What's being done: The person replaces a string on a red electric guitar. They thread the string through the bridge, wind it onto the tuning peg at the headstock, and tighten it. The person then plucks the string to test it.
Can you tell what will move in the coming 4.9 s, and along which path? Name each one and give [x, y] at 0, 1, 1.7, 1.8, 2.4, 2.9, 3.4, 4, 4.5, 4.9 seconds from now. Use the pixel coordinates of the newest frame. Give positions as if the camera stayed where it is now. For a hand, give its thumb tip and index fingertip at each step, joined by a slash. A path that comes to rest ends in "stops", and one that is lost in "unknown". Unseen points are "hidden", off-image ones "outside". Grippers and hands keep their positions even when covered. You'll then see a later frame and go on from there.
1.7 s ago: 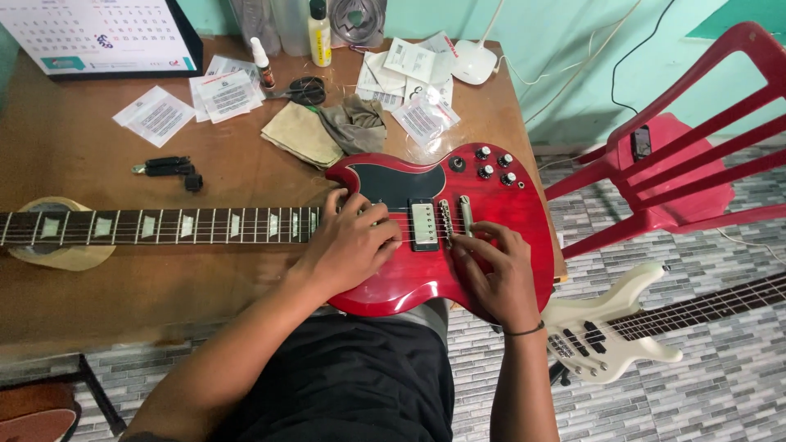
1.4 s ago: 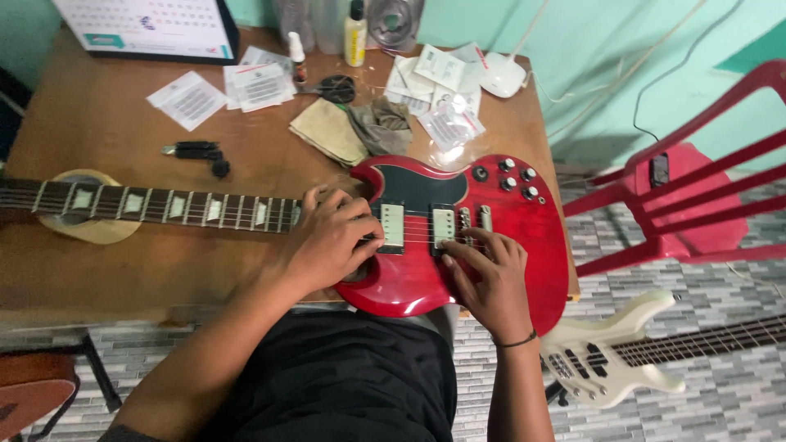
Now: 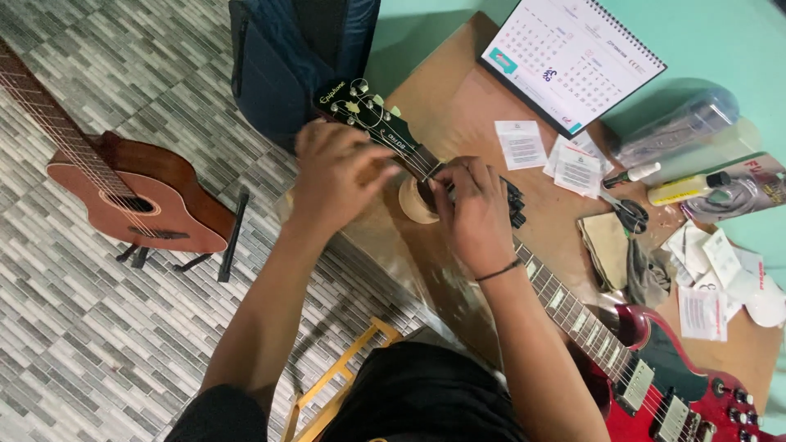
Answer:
left hand: [394, 165]/[387, 155] [362, 149]/[343, 147] [363, 155]/[343, 149] [377, 153]/[350, 143] [364, 160]/[354, 147] [357, 152]/[342, 153] [350, 146]/[350, 169] [349, 146]/[354, 161] stops
right hand: [437, 179]/[444, 185] [423, 169]/[430, 175] stops

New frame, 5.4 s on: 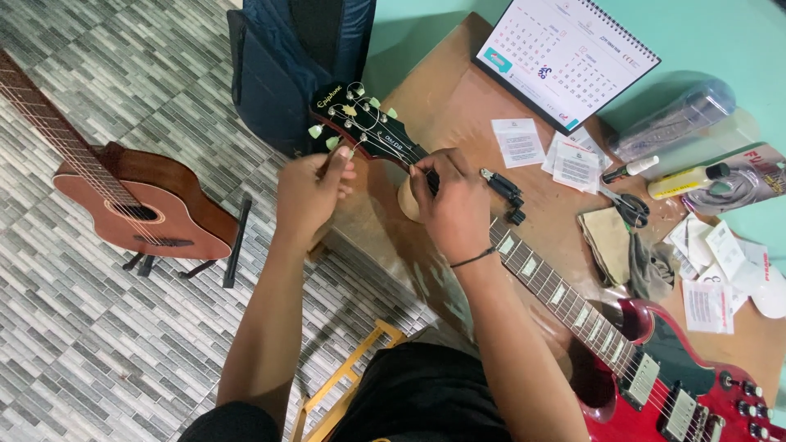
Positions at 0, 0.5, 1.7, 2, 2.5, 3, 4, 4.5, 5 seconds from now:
left hand: [347, 155]/[357, 169] [347, 152]/[349, 166] [355, 160]/[347, 156] [355, 158]/[347, 152] [351, 161]/[348, 153] [350, 159]/[348, 155] [354, 144]/[355, 142] stops
right hand: [416, 168]/[421, 173] [416, 168]/[422, 173] [423, 190]/[410, 172] [421, 190]/[405, 168] [419, 191]/[406, 168] [419, 190]/[406, 165] [353, 159]/[351, 174] [347, 157]/[345, 172] [350, 160]/[345, 168]

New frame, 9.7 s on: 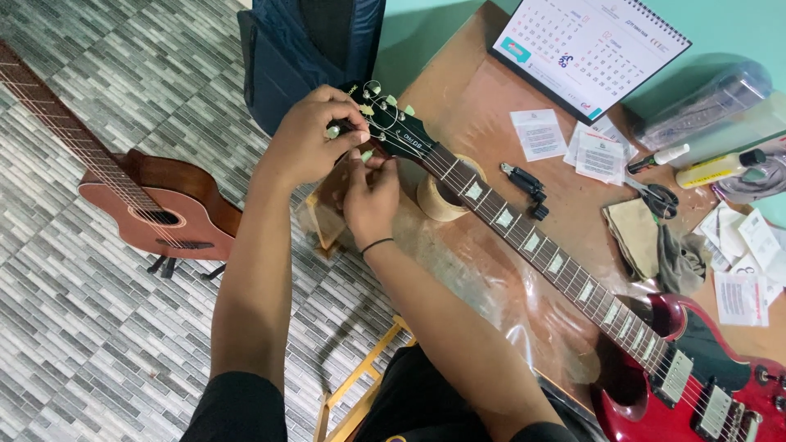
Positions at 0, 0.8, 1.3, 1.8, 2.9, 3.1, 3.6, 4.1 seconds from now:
left hand: [365, 137]/[360, 132] [362, 138]/[361, 134] [364, 131]/[359, 129] [362, 130]/[360, 131] [498, 226]/[513, 208] [531, 247]/[545, 229] [612, 332]/[632, 292] [669, 381]/[679, 343]
right hand: [356, 155]/[361, 167] [363, 149]/[362, 165] [359, 147]/[354, 160] [369, 157]/[348, 151] [537, 254]/[542, 246] [567, 261]/[568, 254] [650, 339]/[653, 333] [734, 404]/[730, 395]

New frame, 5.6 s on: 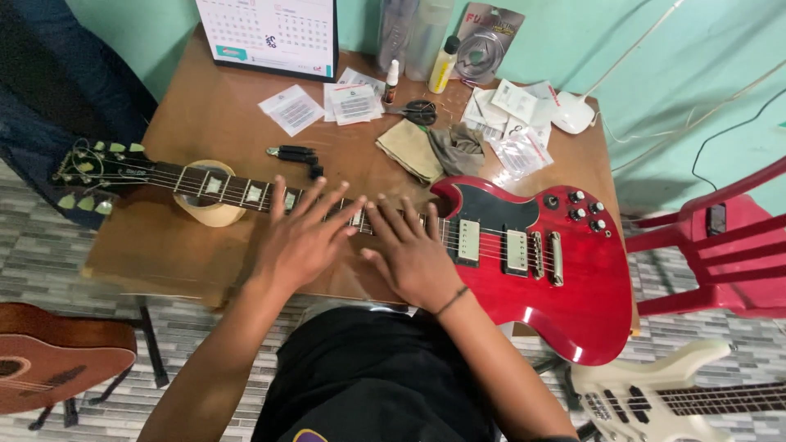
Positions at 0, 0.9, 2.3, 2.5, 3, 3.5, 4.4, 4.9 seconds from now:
left hand: [356, 230]/[362, 203] [541, 299]/[547, 249] [352, 219]/[355, 187] [291, 208]/[283, 172] [126, 206]/[118, 191] [180, 182]/[173, 191] [234, 199]/[183, 200] [416, 245]/[410, 204]
right hand: [362, 254]/[366, 207] [551, 282]/[556, 247] [363, 252]/[372, 199] [326, 242]/[307, 184] [162, 209]/[139, 155] [245, 218]/[224, 170] [393, 246]/[398, 201] [447, 240]/[455, 204]

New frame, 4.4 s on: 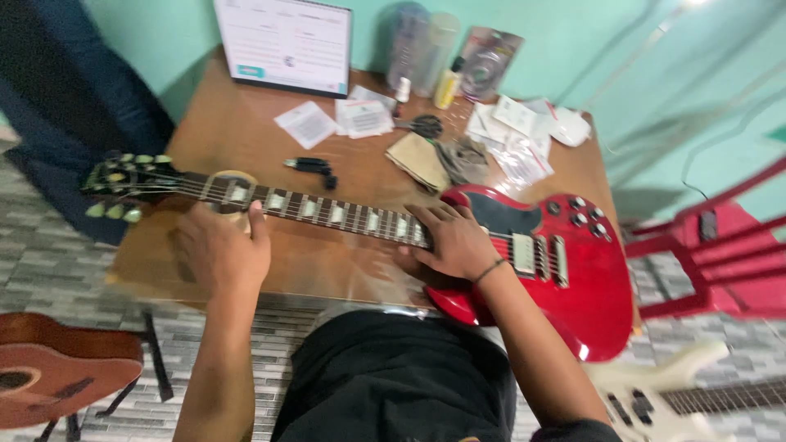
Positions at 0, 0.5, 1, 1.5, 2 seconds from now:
left hand: [254, 207]/[205, 208] [431, 248]/[423, 210] [438, 247]/[437, 210] [323, 231]/[314, 194] [238, 232]/[205, 189]
right hand: [408, 251]/[410, 207] [459, 243]/[465, 209] [458, 238]/[467, 206] [346, 254]/[350, 201] [282, 248]/[272, 201]

